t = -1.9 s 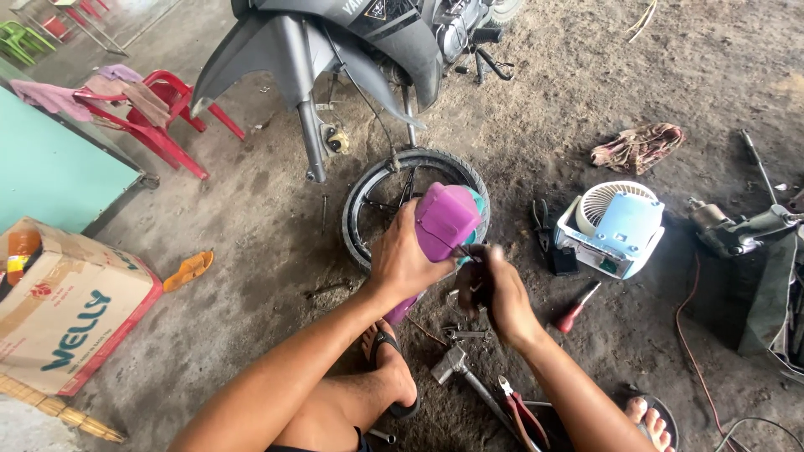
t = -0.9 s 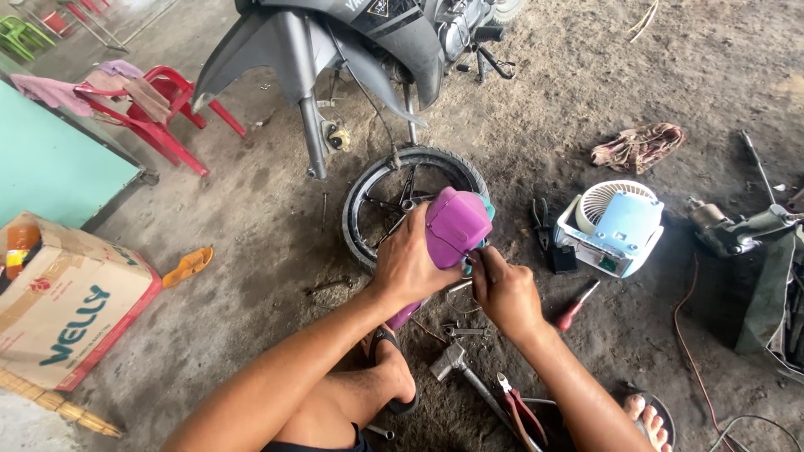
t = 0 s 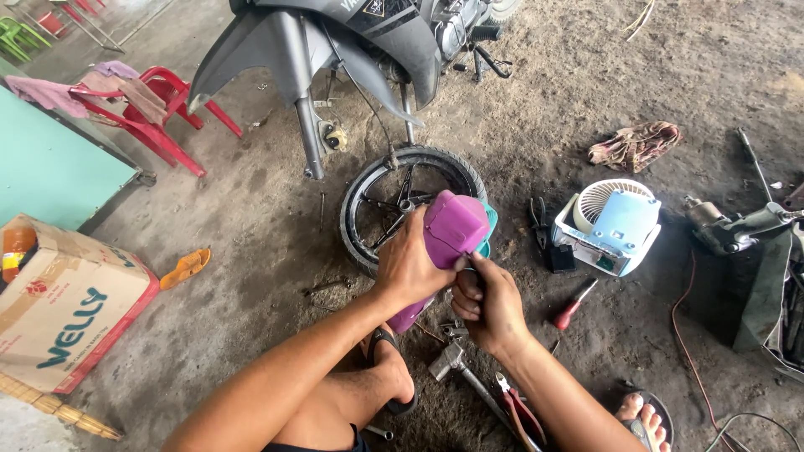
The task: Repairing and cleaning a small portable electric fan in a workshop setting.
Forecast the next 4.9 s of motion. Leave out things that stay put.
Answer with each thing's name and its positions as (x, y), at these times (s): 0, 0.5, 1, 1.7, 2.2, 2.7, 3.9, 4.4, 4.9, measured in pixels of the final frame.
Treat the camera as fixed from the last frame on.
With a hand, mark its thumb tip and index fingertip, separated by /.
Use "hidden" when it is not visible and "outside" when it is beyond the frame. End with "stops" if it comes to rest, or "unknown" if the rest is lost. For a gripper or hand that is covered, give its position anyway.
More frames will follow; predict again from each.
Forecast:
purple and teal portable fan: (455, 230) (456, 231) (450, 239) (451, 243) (453, 236) (444, 235) (434, 198) (419, 183) (402, 181)
dark-handled screwdriver: (472, 271) hidden hidden (466, 269) (487, 275) hidden (479, 281) (488, 279) hidden
left hand: (459, 265)/(432, 209) (455, 270)/(432, 208) (441, 273)/(427, 217) (438, 275)/(427, 221) (444, 268)/(430, 212) (446, 266)/(424, 212) (364, 199)/(357, 177) (340, 189)/(344, 169) (320, 215)/(325, 177)
right hand: (479, 253)/(457, 266) (467, 261)/(461, 272) (462, 274)/(471, 273) (469, 285)/(481, 288) (470, 265)/(475, 275) (463, 258)/(465, 259) (478, 298)/(480, 290) (485, 297)/(479, 296) (456, 253)/(445, 261)

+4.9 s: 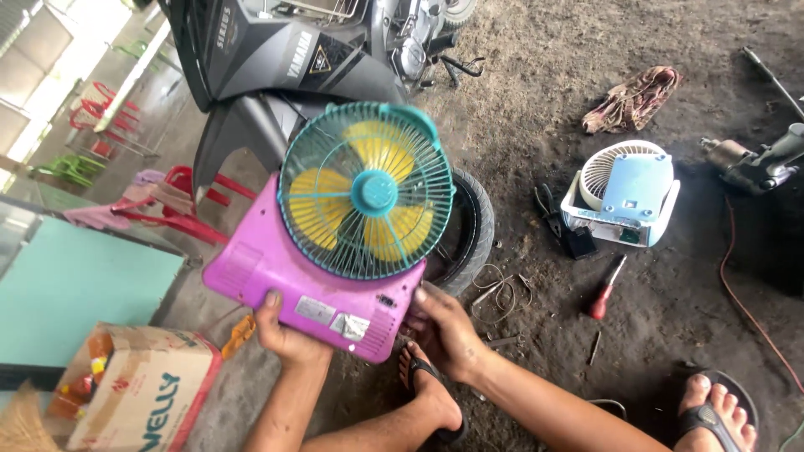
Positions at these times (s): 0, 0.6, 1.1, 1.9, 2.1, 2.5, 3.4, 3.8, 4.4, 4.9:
purple and teal portable fan: (345, 239) (382, 232) (427, 259) (419, 257) (413, 256) (415, 257) (386, 244) (390, 236) (389, 233) (383, 227)
dark-handled screwdriver: hidden hidden hidden hidden hidden hidden (447, 242) (399, 315) (399, 318) (412, 319)
left hand: (271, 300)/(275, 258) (277, 333)/(299, 282) (365, 325)/(361, 275) (381, 340)/(373, 282) (370, 334)/(371, 304) (373, 329)/(371, 303) (377, 296)/(340, 274) (374, 296)/(339, 267) (373, 296)/(336, 265) (368, 295)/(330, 265)
right hand: (419, 291)/(415, 300) (442, 273)/(432, 254) (495, 270)/(485, 259) (494, 258)/(477, 243) (488, 252)/(471, 240) (484, 255)/(466, 242) (454, 264)/(447, 251) (401, 324)/(394, 313) (403, 327)/(393, 308) (409, 324)/(398, 307)

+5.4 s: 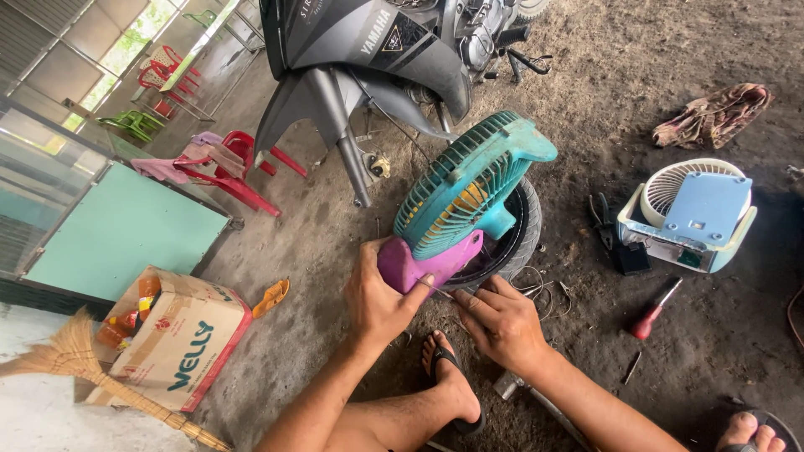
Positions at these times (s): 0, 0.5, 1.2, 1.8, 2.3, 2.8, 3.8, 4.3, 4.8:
purple and teal portable fan: (452, 215) (450, 214) (450, 212) (458, 214) (468, 222) (474, 225) (479, 233) (478, 245) (479, 268)
left hand: (426, 280)/(393, 243) (432, 279)/(392, 244) (430, 279)/(390, 243) (436, 282)/(397, 246) (437, 280)/(407, 250) (458, 282)/(417, 255) (450, 291)/(424, 253) (450, 302)/(428, 257) (446, 308)/(431, 276)
right hand: (463, 310)/(455, 292) (477, 304)/(465, 293) (466, 302)/(459, 299) (462, 309)/(459, 301) (459, 318)/(454, 306) (462, 302)/(451, 319) (455, 302)/(449, 306) (458, 313)/(465, 313) (463, 330)/(469, 321)

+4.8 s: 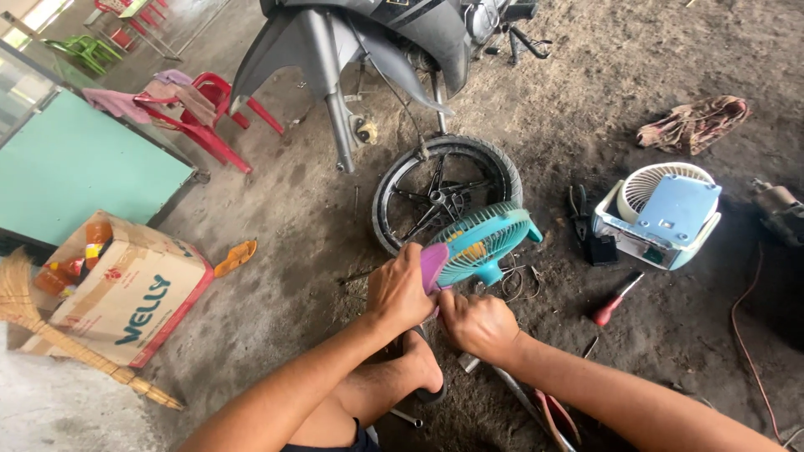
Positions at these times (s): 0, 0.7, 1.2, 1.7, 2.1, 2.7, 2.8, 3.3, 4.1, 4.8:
purple and teal portable fan: (467, 252) (478, 236) (476, 233) (478, 214) (472, 218) (472, 222) (473, 223) (469, 232) (470, 217) (470, 229)
dark-handled screwdriver: hidden (451, 297) (444, 281) (458, 284) hidden hidden hidden hidden (469, 287) (462, 292)
left hand: (430, 289)/(419, 256) (431, 276)/(424, 238) (433, 271)/(424, 234) (444, 263)/(420, 226) (446, 262)/(421, 228) (445, 265)/(420, 231) (444, 267)/(421, 232) (443, 274)/(423, 243) (448, 259)/(417, 231) (451, 272)/(421, 241)
right hand: (447, 311)/(454, 303) (440, 301)/(440, 311) (444, 296)/(448, 296) (455, 270)/(453, 283) (446, 271)/(449, 290) (457, 273)/(453, 277) (463, 271)/(452, 272) (448, 286)/(455, 284) (474, 280)/(457, 286) (453, 299)/(460, 303)

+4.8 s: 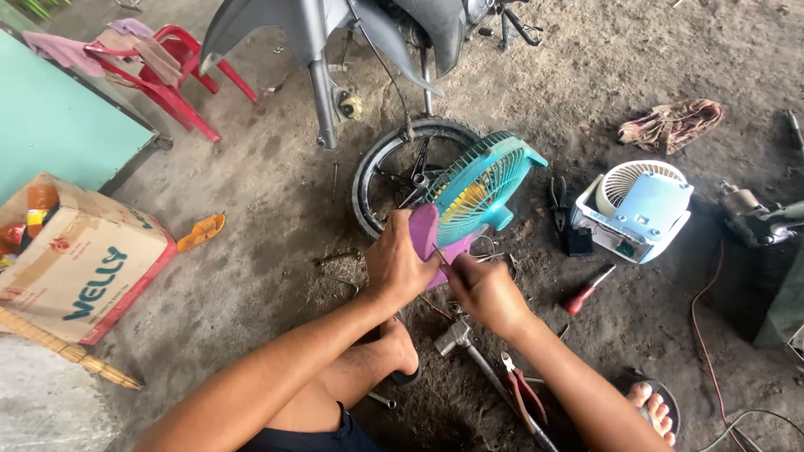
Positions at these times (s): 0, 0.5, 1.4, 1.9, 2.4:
purple and teal portable fan: (465, 207) (466, 203) (488, 200) (484, 206) (442, 218)
dark-handled screwdriver: (454, 271) (462, 283) (459, 275) (470, 256) (480, 238)
left hand: (443, 250)/(414, 216) (440, 246)/(415, 211) (450, 245)/(431, 204) (447, 247)/(432, 211) (423, 238)/(407, 212)
right hand: (444, 277)/(450, 281) (460, 260)/(449, 273) (461, 248)/(454, 275) (451, 258)/(465, 265) (474, 239)/(481, 239)

